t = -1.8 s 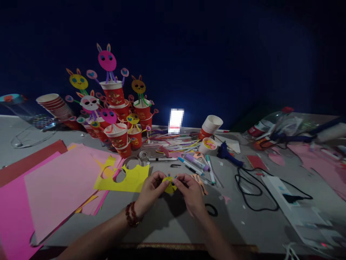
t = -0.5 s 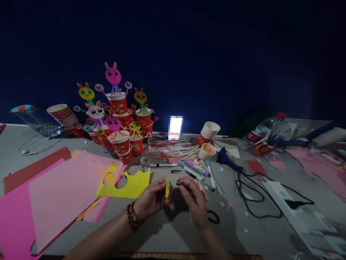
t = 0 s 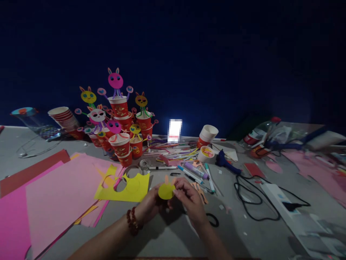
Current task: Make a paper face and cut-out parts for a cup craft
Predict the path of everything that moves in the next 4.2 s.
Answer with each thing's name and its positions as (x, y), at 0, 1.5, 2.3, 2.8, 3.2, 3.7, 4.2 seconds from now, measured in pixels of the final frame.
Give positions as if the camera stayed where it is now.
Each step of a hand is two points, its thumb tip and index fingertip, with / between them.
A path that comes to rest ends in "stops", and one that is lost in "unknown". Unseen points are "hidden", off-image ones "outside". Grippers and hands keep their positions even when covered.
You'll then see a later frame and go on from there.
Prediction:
blue hot glue gun: (227, 162) (233, 160) (204, 203) (197, 203) (194, 202) (196, 203) (198, 202)
left hand: (167, 186)/(169, 192) (172, 189)/(166, 194) (170, 190)/(164, 195) stops
right hand: (175, 189)/(176, 194) (233, 163)/(233, 160) (199, 209)/(201, 198) (195, 211)/(196, 200) (194, 210)/(194, 199) (195, 210)/(195, 200) (196, 210)/(198, 200)

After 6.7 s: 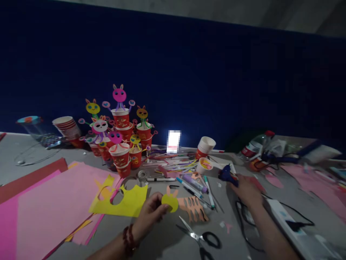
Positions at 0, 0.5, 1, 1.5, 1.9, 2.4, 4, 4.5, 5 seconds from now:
yellow paper bunny face: (170, 202) (161, 210) (172, 202) (172, 209) (170, 209) (168, 208) (185, 200) (175, 201) (166, 206)
left hand: (168, 204)/(162, 206) (162, 210)/(162, 224) (164, 199)/(164, 203) (164, 203)/(162, 203) (163, 200)/(161, 200) (162, 198)/(161, 202) unknown

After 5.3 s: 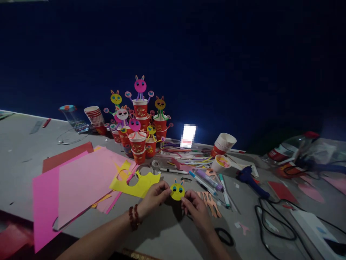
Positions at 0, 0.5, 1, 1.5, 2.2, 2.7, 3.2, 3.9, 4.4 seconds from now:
yellow paper bunny face: (177, 191) (191, 183) (194, 187) (191, 181) (178, 173) (174, 177) stops
red and white paper cup: (226, 141) (226, 141) (226, 141) (226, 141) (226, 141) (226, 141) (224, 142) (205, 174) (172, 197)
left hand: (172, 189)/(168, 193) (178, 213)/(166, 214) (170, 196)/(163, 207) (169, 194)/(172, 195) (168, 195)/(172, 197) (169, 196)/(173, 198) (170, 200)/(172, 206) (173, 207)/(178, 185) (173, 204)/(178, 193)
right hand: (182, 196)/(185, 203) (193, 190)/(194, 195) (197, 193)/(198, 200) (194, 191)/(194, 197) (182, 178)/(184, 181) (196, 175)/(198, 180) (223, 141)/(224, 140) (210, 159)/(211, 169) (210, 212)/(208, 204)

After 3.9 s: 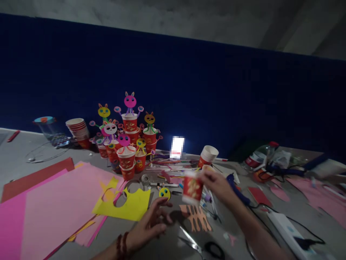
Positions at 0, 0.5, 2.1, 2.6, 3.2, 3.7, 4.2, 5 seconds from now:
red and white paper cup: (192, 188) (162, 215) (161, 211) (162, 212) (156, 206) (151, 196) (150, 195) hidden
black-handled scissors: (200, 249) (200, 249) (199, 248) (193, 236) (184, 216) (168, 227) (165, 225) (198, 234)
left hand: (163, 228)/(168, 200) (164, 224)/(168, 209) (160, 217)/(161, 198) (158, 215)/(164, 200) (153, 202)/(162, 203) (148, 193)/(157, 193) (147, 189)/(158, 192) unknown
right hand: (196, 172)/(198, 182) (199, 227)/(197, 218) outside/(205, 254) unknown

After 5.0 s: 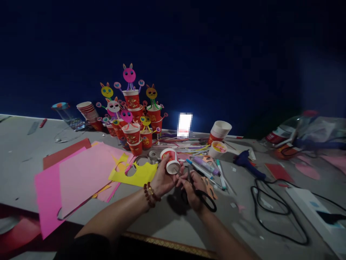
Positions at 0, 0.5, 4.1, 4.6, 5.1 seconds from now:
right hand: (183, 178)/(181, 182) (181, 180)/(180, 184) (186, 174)/(186, 172) (184, 177)/(183, 175) (187, 172)/(187, 171)

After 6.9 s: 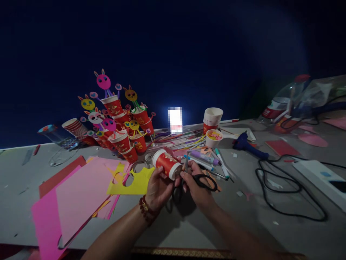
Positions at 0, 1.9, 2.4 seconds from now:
left hand: (165, 163)/(171, 157) (158, 158)/(166, 158) (158, 160)/(167, 158)
right hand: (180, 170)/(180, 167) (185, 171)/(188, 173) (181, 171)/(183, 172)

